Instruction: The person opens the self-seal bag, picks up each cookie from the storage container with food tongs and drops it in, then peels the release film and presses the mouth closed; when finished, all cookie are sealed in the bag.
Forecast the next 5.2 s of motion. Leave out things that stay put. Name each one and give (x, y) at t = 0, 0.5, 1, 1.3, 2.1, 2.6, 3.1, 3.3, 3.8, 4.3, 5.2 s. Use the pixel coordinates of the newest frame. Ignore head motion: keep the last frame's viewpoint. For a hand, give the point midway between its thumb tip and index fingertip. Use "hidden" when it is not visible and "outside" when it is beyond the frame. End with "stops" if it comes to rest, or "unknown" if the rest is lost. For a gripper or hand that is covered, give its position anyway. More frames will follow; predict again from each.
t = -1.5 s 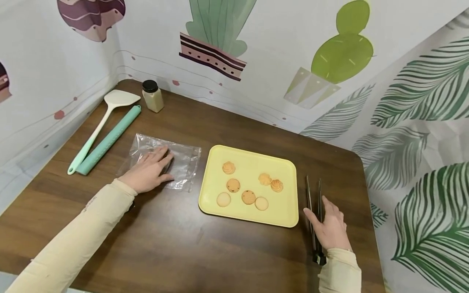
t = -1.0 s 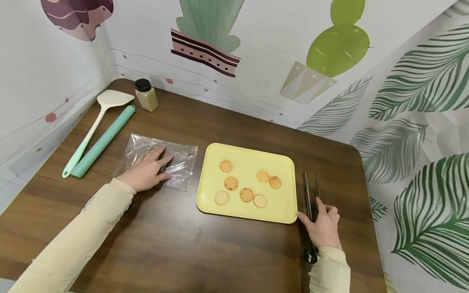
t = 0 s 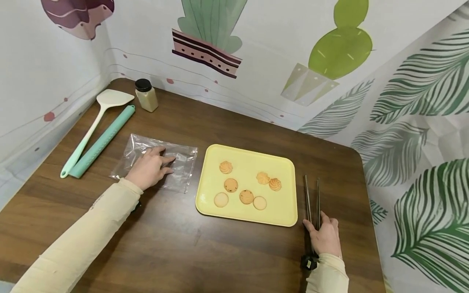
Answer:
metal food tongs: (313, 207) (313, 207) (312, 205) (312, 206) (313, 205) (314, 206) (313, 206) (313, 206) (315, 205) (324, 202) (286, 187)
right hand: (316, 217) (315, 217) (316, 217) (316, 217) (316, 217) (316, 216) (316, 217) (317, 217) (319, 219) (326, 214) (293, 203)

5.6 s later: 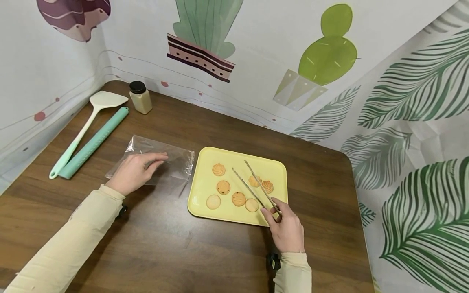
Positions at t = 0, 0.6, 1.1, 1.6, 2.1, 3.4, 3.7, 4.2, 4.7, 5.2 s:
metal food tongs: (259, 190) (243, 189) (240, 190) (240, 190) (241, 191) (219, 190) (208, 191) (191, 184) (183, 181) (181, 179)
swirled butter cookie: (218, 169) (218, 169) (218, 169) (219, 170) (221, 170) (194, 170) (182, 174) (167, 171) hidden hidden
right hand: (268, 204) (255, 203) (251, 202) (250, 202) (251, 203) (233, 204) (222, 202) (205, 192) (196, 187) (195, 183)

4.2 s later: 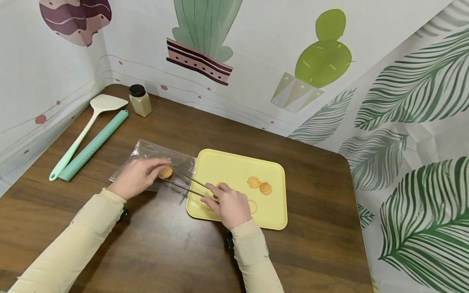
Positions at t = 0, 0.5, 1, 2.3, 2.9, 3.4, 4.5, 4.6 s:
metal food tongs: (189, 185) (182, 182) (180, 180) (205, 193) (241, 198) (270, 189) (282, 201) (281, 202)
right hand: (204, 193) (195, 188) (193, 185) (219, 202) (252, 210) (276, 207) (288, 213) (287, 213)

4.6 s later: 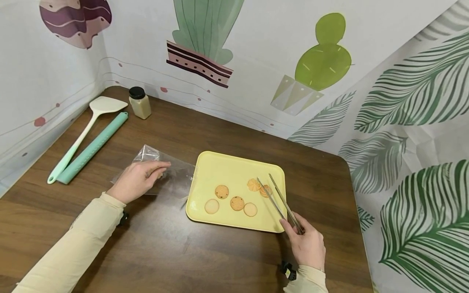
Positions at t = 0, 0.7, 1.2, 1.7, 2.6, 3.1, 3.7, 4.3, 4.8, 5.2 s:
metal food tongs: (281, 204) (275, 208) (274, 208) (273, 208) (273, 207) (272, 208) (272, 207) (269, 205) (269, 200) (265, 192)
swirled butter cookie: (254, 185) (254, 185) (254, 185) (254, 185) (254, 184) (253, 184) (254, 183) (252, 181) (252, 175) (248, 164)
right hand: (287, 216) (282, 220) (282, 219) (282, 219) (281, 219) (281, 218) (281, 218) (278, 215) (278, 212) (274, 207)

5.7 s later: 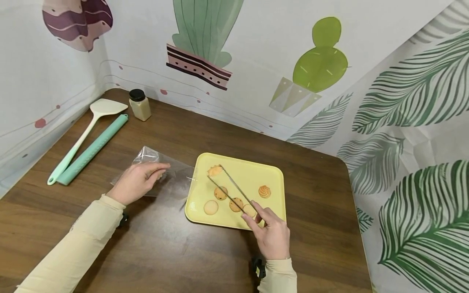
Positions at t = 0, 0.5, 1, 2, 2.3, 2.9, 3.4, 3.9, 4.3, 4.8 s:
metal food tongs: (235, 194) (215, 200) (212, 201) (203, 198) (200, 197) (191, 192) (194, 193) (197, 196) (195, 194) (192, 193)
swirled butter cookie: (215, 171) (189, 180) (186, 182) (179, 182) (176, 179) (169, 176) (173, 179) (174, 179) (171, 179) (168, 177)
right hand: (247, 210) (228, 213) (223, 212) (215, 209) (211, 206) (204, 201) (206, 203) (209, 204) (207, 203) (204, 202)

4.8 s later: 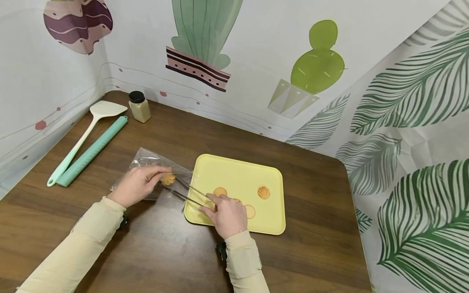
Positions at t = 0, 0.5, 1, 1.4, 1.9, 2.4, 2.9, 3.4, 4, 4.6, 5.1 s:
metal food tongs: (191, 194) (188, 193) (194, 195) (205, 202) (230, 204) (259, 202) (269, 204) (280, 208) (285, 214) (284, 214) (281, 214)
right hand: (203, 202) (199, 201) (206, 205) (216, 211) (242, 217) (268, 216) (276, 217) (287, 222) (292, 227) stops

